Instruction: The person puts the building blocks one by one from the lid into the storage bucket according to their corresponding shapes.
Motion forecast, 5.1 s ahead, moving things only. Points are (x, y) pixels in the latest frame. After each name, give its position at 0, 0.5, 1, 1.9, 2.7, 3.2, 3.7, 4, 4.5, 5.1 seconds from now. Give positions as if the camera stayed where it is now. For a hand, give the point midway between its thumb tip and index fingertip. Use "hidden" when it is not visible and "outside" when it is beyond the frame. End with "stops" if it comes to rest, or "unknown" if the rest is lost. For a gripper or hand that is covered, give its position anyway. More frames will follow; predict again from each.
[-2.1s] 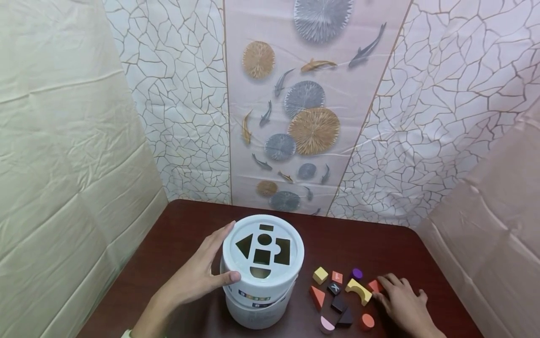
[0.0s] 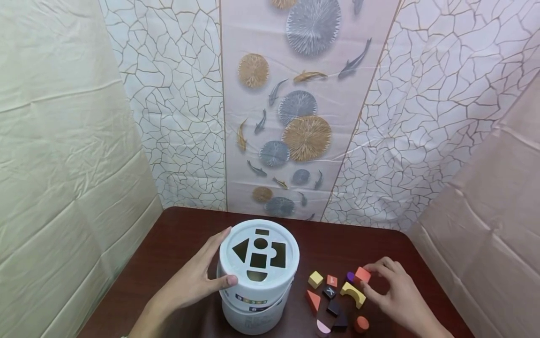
plain orange-red cube block: (362, 276) (354, 272) (340, 265) (317, 257) (298, 255) (289, 254) (281, 253) (276, 253) (268, 254) (260, 256)
right hand: (364, 277) (357, 273) (345, 266) (321, 258) (303, 255) (295, 253) (286, 253) (283, 252) (274, 255) (266, 256)

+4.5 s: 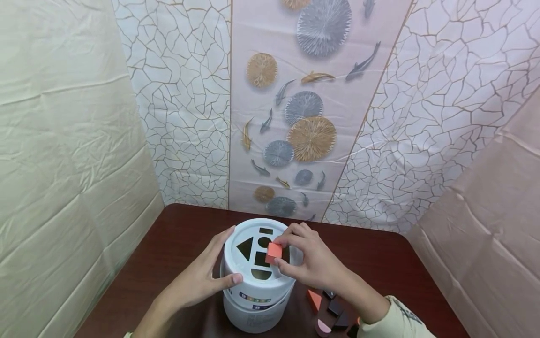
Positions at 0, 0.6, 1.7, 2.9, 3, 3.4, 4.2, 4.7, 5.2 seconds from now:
right hand: (280, 254) (272, 255) (273, 259) (314, 252) (318, 253) (334, 258) (360, 270) (364, 286) (361, 290)

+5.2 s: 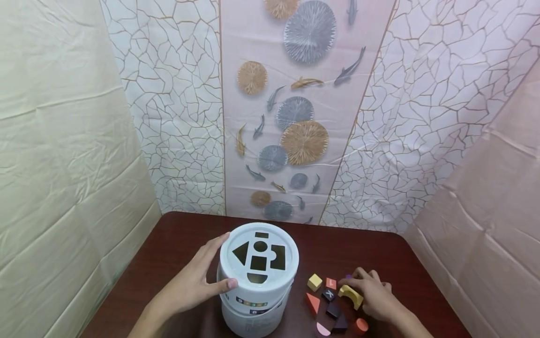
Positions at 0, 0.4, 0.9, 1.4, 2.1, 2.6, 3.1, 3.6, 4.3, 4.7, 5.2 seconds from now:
yellow arch block: (352, 295) (352, 294) (357, 294) (357, 292) (353, 287) (346, 285) (337, 278) (328, 273) (315, 266) (304, 261) (291, 258)
right hand: (358, 290) (358, 291) (362, 291) (361, 291) (354, 288) (349, 283) (340, 275) (334, 270) (323, 263) (314, 258) (301, 254)

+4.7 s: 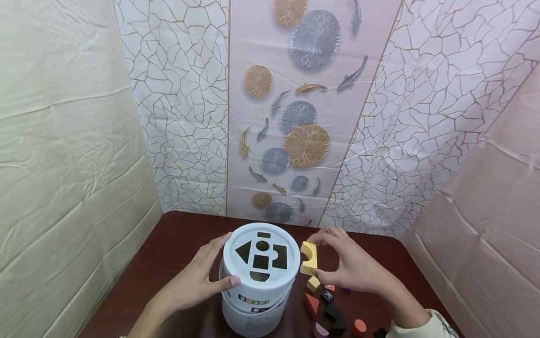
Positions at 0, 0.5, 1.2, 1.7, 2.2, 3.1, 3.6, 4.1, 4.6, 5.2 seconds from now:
yellow arch block: (310, 257) (299, 254) (288, 252) (283, 251) (282, 252) hidden hidden hidden hidden hidden
right hand: (316, 258) (303, 254) (292, 251) (287, 250) (286, 252) (302, 250) (315, 254) (325, 260) (337, 267) (347, 273)

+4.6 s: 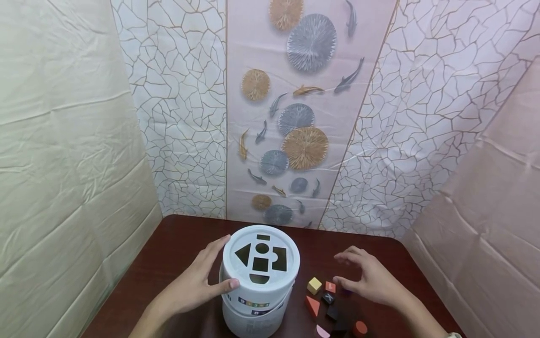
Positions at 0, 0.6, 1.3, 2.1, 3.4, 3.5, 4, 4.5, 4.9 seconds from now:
purple cylinder block: (347, 291) (347, 291) (347, 291) (349, 285) (355, 279) (354, 279) (349, 279) (343, 276) (338, 275)
right hand: (336, 268) (347, 274) (350, 277) (351, 283) (357, 280) (356, 280) (350, 276) (345, 274) (340, 274)

